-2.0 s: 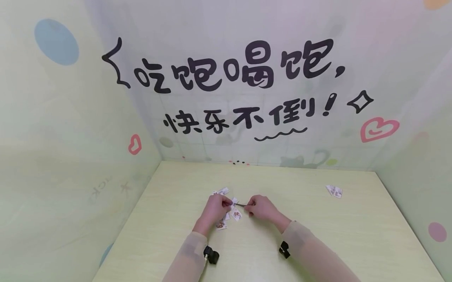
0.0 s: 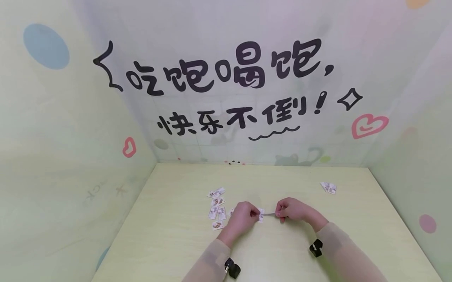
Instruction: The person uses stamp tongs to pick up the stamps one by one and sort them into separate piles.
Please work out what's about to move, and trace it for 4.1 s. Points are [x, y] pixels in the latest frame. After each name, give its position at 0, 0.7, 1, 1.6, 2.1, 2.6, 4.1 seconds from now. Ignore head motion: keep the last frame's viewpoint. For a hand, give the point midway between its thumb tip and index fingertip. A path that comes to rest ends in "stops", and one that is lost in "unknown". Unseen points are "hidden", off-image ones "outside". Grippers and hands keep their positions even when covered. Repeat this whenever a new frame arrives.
metal stamp tongs: [272, 215] [272, 217] [271, 218] [272, 219] [271, 219] [272, 218] [293, 210]
small white printed stamp: [261, 215] [261, 212] [261, 212] [261, 212] [261, 212] [260, 212] [282, 201]
left hand: [252, 216] [252, 214] [251, 214] [251, 214] [252, 214] [236, 211] [216, 212]
right hand: [269, 215] [269, 218] [268, 219] [267, 219] [268, 219] [268, 219] [290, 212]

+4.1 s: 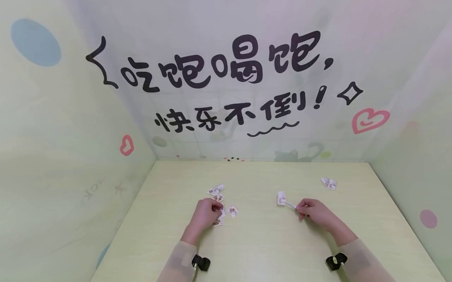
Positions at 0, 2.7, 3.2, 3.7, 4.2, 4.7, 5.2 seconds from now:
metal stamp tongs: [292, 207] hidden [346, 199] [347, 201] [319, 198] [273, 203] [236, 218]
small white printed stamp: [281, 198] hidden [339, 188] stops

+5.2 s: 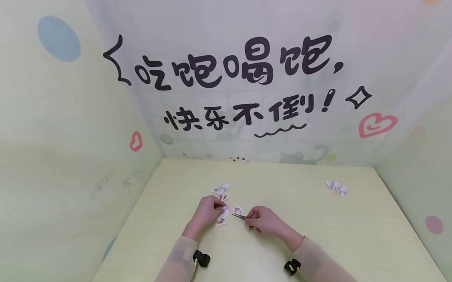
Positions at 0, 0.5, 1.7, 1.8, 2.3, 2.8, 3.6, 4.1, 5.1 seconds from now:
metal stamp tongs: [242, 217] [238, 219] [236, 214] [236, 214] [235, 219] [235, 218] [236, 215] [262, 216] [287, 216]
small white printed stamp: [226, 211] [226, 212] [226, 211] [225, 211] [226, 211] [226, 211] [227, 209] [249, 213] [276, 221]
left hand: [217, 207] [218, 208] [218, 207] [218, 207] [218, 207] [218, 207] [218, 206] [238, 206] [265, 218]
right hand: [239, 220] [233, 223] [230, 218] [230, 218] [229, 224] [229, 223] [232, 219] [260, 217] [285, 216]

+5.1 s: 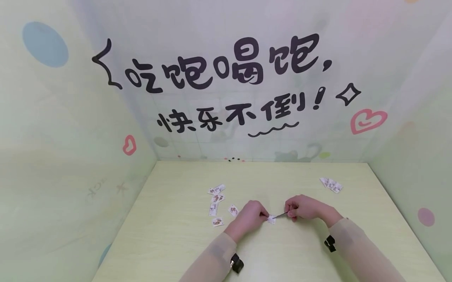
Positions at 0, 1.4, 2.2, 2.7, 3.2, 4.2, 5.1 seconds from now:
left hand: [260, 217] [263, 220] [262, 221] [262, 220] [262, 220] [261, 219] [226, 212]
right hand: [280, 214] [281, 213] [280, 217] [276, 224] stops

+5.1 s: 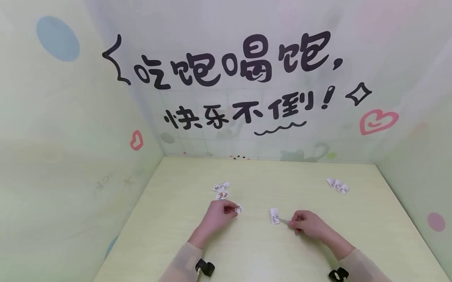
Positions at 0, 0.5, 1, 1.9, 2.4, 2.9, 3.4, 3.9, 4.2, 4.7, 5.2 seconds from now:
metal stamp tongs: [285, 222] [291, 219] [301, 215] [329, 205] [341, 202] [348, 201] [351, 202] [351, 203] [352, 203] [344, 200] [270, 200]
small white printed stamp: [275, 216] [280, 212] [289, 208] [319, 196] [332, 193] [341, 191] stops
left hand: [231, 210] [212, 205] stops
right hand: [283, 224] [288, 221] [297, 217] [325, 209] [336, 206] [341, 205] [343, 206] [344, 208] [345, 210] [336, 201] [266, 204]

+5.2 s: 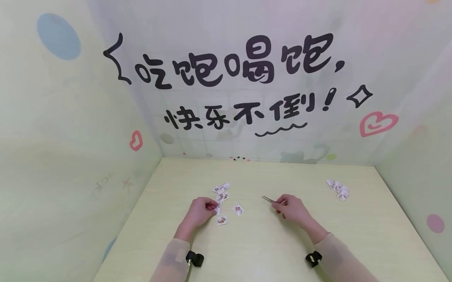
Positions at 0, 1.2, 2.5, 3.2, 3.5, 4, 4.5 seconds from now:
metal stamp tongs: [270, 201] [229, 206] [226, 210] [235, 206] [254, 210] [279, 215] [279, 216]
small white printed stamp: [219, 208] [219, 209] [219, 208] [225, 204] [243, 209] [272, 222] [274, 223]
left hand: [210, 208] [210, 208] [210, 208] [210, 201] [226, 206] [255, 215] [261, 220]
right hand: [267, 205] [225, 211] [223, 213] [233, 208] [252, 211] [278, 214] [277, 215]

